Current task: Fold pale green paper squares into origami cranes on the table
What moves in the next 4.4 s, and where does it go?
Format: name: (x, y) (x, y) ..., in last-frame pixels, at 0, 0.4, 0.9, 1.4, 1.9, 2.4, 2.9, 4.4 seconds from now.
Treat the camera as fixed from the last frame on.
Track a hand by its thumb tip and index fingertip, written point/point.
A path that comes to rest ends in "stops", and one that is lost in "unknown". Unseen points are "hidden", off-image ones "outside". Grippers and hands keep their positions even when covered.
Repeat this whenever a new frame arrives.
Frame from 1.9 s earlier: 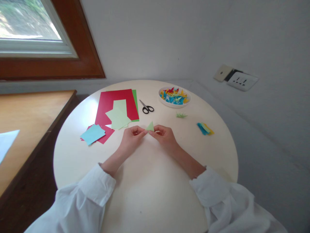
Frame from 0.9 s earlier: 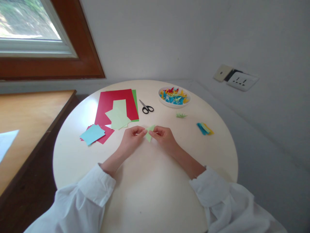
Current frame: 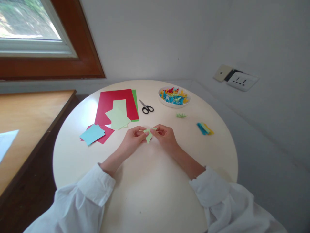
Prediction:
left hand: (151, 132)/(148, 134) (149, 131)/(143, 138) (150, 131)/(142, 141) (148, 129)/(140, 139) (152, 135)/(149, 125) (149, 132)/(148, 129) (147, 129)/(146, 130) (147, 135)/(145, 137)
right hand: (150, 130)/(152, 134) (148, 131)/(153, 137) (148, 130)/(155, 139) (149, 129)/(157, 138) (151, 127)/(157, 138) (151, 128)/(154, 135) (148, 132)/(150, 129) (150, 132)/(149, 134)

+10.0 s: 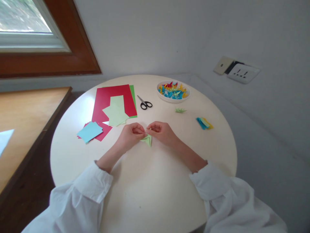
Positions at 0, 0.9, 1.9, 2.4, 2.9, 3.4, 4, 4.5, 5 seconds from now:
pale green partly folded origami paper: (148, 139) (148, 137) (150, 139) (149, 139) (150, 139) (150, 139) (150, 140) (149, 140) (150, 128)
left hand: (148, 135)/(143, 134) (148, 134)/(142, 133) (148, 136)/(148, 140) (148, 134)/(146, 139) (149, 137)/(147, 140) (148, 137)/(147, 140) (148, 139)/(148, 140) (149, 136)/(147, 141) (150, 130)/(147, 125)
right hand: (146, 131)/(148, 131) (147, 129)/(148, 131) (148, 130)/(149, 133) (146, 132)/(147, 133) (149, 131)/(151, 135) (145, 132)/(149, 134) (148, 133)/(151, 137) (146, 133)/(147, 133) (152, 122)/(154, 123)

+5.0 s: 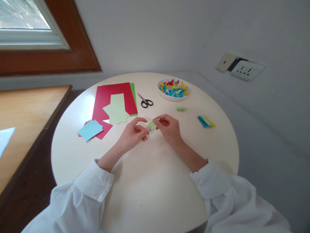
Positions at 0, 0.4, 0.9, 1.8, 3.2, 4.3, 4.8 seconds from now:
left hand: (151, 128)/(148, 124) (148, 125)/(146, 125) (145, 125)/(146, 125) (147, 127)/(147, 128) stops
right hand: (153, 120)/(155, 122) (150, 126)/(149, 120) (151, 125)/(149, 124) (148, 128)/(150, 127) (151, 125)/(153, 128) stops

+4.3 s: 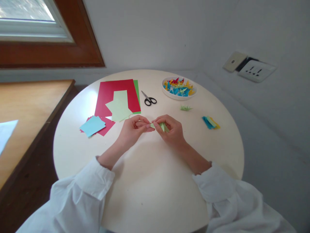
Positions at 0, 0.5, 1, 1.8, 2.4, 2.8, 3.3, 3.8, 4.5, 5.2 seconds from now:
pale green partly folded origami paper: (158, 126) (158, 126) (158, 127) (158, 127) (158, 127) (157, 125) (156, 125) (156, 126) (155, 124) (151, 120)
left hand: (154, 125)/(148, 124) (153, 126)/(149, 123) (156, 125)/(150, 124) (155, 125)/(149, 125) (152, 127)/(150, 126) (149, 124)/(146, 124) (153, 124)/(148, 125) (152, 126)/(148, 125) (149, 125)/(145, 125) (147, 121)/(142, 120)

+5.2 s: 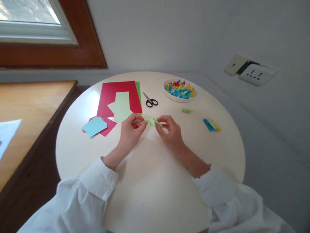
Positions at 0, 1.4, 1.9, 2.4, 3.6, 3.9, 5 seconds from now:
left hand: (148, 123)/(144, 122) (151, 131)/(153, 122) (153, 129)/(154, 121) (151, 125)/(150, 120) (152, 124)/(149, 122) (150, 123)/(147, 119) (152, 124)/(150, 125)
right hand: (156, 124)/(157, 122) (157, 124)/(154, 127) (156, 125)/(153, 127) (154, 125)/(154, 120) (153, 129)/(152, 126) (153, 129)/(153, 122) (156, 124)/(155, 124)

